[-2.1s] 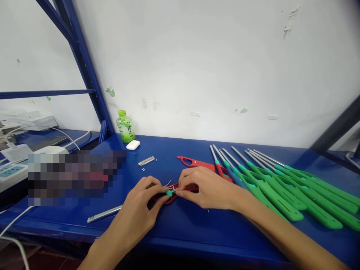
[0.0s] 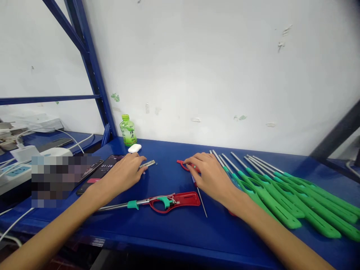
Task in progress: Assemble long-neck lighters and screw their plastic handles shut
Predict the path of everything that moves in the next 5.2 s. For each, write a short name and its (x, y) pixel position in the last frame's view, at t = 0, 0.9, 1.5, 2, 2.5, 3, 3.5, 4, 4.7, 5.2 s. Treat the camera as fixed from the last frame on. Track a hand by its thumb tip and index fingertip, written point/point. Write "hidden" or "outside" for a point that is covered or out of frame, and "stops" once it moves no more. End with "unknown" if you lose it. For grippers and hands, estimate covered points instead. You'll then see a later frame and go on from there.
clear lighter gas tank: (148, 164) (185, 166) (185, 168) (185, 168) (189, 163) (189, 165) (190, 164) (190, 164) (189, 165) (187, 168)
tiny white valve piece: hidden hidden hidden (161, 167) (170, 153) (179, 160) (181, 160) (182, 162) (181, 163) (183, 166)
left hand: (145, 165)/(146, 163) (167, 169)/(172, 160) (145, 170)/(143, 174) (160, 166)/(155, 171) (171, 152)/(167, 154) (181, 158)/(177, 160) (181, 157)/(178, 162) (185, 160)/(177, 167) (186, 161)/(173, 171) (190, 161)/(174, 173)
right hand: (189, 165)/(184, 166) (180, 168)/(173, 166) (181, 169)/(175, 167) (180, 169)/(175, 168) (183, 165)/(177, 162) (182, 168)/(177, 164) unknown

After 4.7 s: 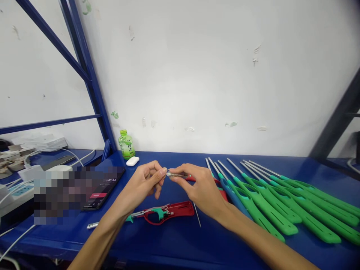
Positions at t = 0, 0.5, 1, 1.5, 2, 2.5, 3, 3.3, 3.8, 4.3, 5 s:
red long-neck lighter body: (152, 213) (152, 213) (152, 213) (152, 213) (157, 213) (159, 215) stops
clear lighter gas tank: (177, 175) (177, 178) (180, 168) (181, 167) (177, 199) (178, 201) stops
tiny white valve piece: (168, 173) (170, 175) (171, 165) (174, 163) hidden hidden hidden hidden hidden hidden hidden
left hand: (174, 171)/(163, 181) (177, 171)/(164, 183) (159, 163)/(155, 176) (154, 176)/(156, 183) (166, 199)/(167, 205) (166, 201)/(165, 211) (166, 201)/(166, 211) (166, 201)/(166, 211) stops
right hand: (172, 178)/(168, 176) (174, 180)/(171, 182) (175, 172)/(172, 168) (179, 167)/(174, 166) (176, 200)/(174, 202) (176, 205)/(177, 204) (176, 204)/(178, 204) (177, 202)/(178, 202) (177, 204)/(178, 203) (175, 209)/(179, 205) (176, 210)/(178, 205)

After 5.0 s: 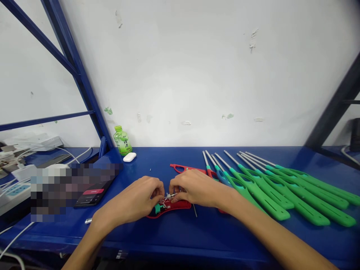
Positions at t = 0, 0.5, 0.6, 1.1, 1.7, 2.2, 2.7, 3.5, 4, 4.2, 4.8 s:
clear lighter gas tank: (174, 195) (174, 195) (174, 195) (173, 196) (174, 191) (174, 191) (173, 192) (175, 200) stops
left hand: (159, 195)/(160, 204) (159, 195)/(160, 204) (159, 197)/(159, 205) (160, 196)/(160, 204) (162, 192)/(162, 202) (160, 191)/(161, 200) (159, 190)/(162, 198) (162, 209)/(168, 203) (161, 209)/(167, 200) (161, 209)/(166, 206) (160, 208)/(165, 207)
right hand: (172, 202)/(174, 197) (171, 202)/(174, 198) (172, 202)/(174, 199) (172, 201)/(174, 199) (172, 197)/(174, 194) (171, 198)/(174, 195) (171, 198)/(173, 195) (174, 203)/(174, 203) (174, 203)/(175, 204) (175, 200)/(176, 205) (181, 201)/(178, 207)

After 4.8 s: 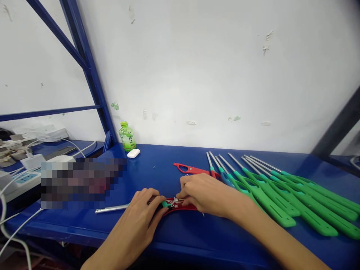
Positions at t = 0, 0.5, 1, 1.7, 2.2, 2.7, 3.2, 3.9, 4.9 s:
red long-neck lighter body: (165, 205) (166, 205) (167, 205) (164, 204) (166, 205) (165, 205) (166, 205) (161, 206) (156, 207)
red plastic handle cover: (193, 170) (193, 170) (193, 170) (193, 170) (184, 168) (185, 168) (186, 160) (175, 192) (168, 204)
left hand: (164, 205)/(168, 205) (164, 206)/(175, 201) (163, 206)/(176, 203) (154, 206)/(172, 207) (163, 206)/(173, 207) (165, 205)/(172, 205) (165, 208)/(172, 205) (159, 204)/(164, 194) (147, 203)/(153, 200)
right hand: (185, 200)/(181, 206) (185, 198)/(178, 205) (187, 198)/(177, 204) (181, 189)/(181, 193) (189, 170)/(188, 168) (199, 170)/(190, 169) (192, 166)/(186, 158) (179, 199)/(169, 180) (175, 210)/(165, 203)

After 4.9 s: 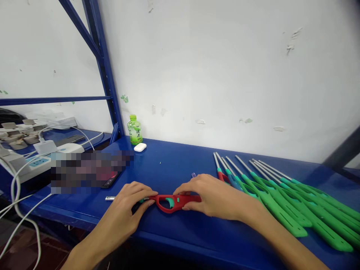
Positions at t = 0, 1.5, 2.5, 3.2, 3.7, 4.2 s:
red long-neck lighter body: (163, 202) (159, 206) (160, 201) (162, 204) (158, 203) (154, 198)
red plastic handle cover: (177, 201) (177, 210) (181, 203) (181, 204) (175, 202) (171, 196)
left hand: (154, 198)/(160, 194) (145, 205)/(154, 195) (139, 199)/(154, 188) (147, 206)/(165, 192) (153, 208)/(161, 192) (148, 196)/(162, 185)
right hand: (183, 207)/(173, 199) (186, 220)/(174, 197) (190, 206)/(184, 202) (187, 213)/(181, 196) (203, 194)/(196, 193) (200, 192)/(192, 189)

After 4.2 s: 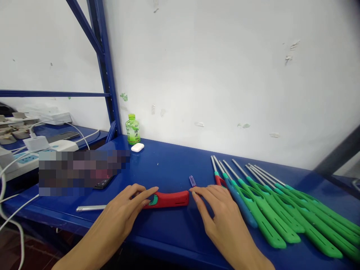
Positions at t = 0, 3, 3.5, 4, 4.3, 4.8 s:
red long-neck lighter body: (151, 201) hidden hidden (155, 209) stops
red plastic handle cover: (168, 200) hidden hidden (174, 207) (176, 214) (177, 212)
small purple-handled screwdriver: (194, 185) (194, 185) (194, 185) (199, 195) stops

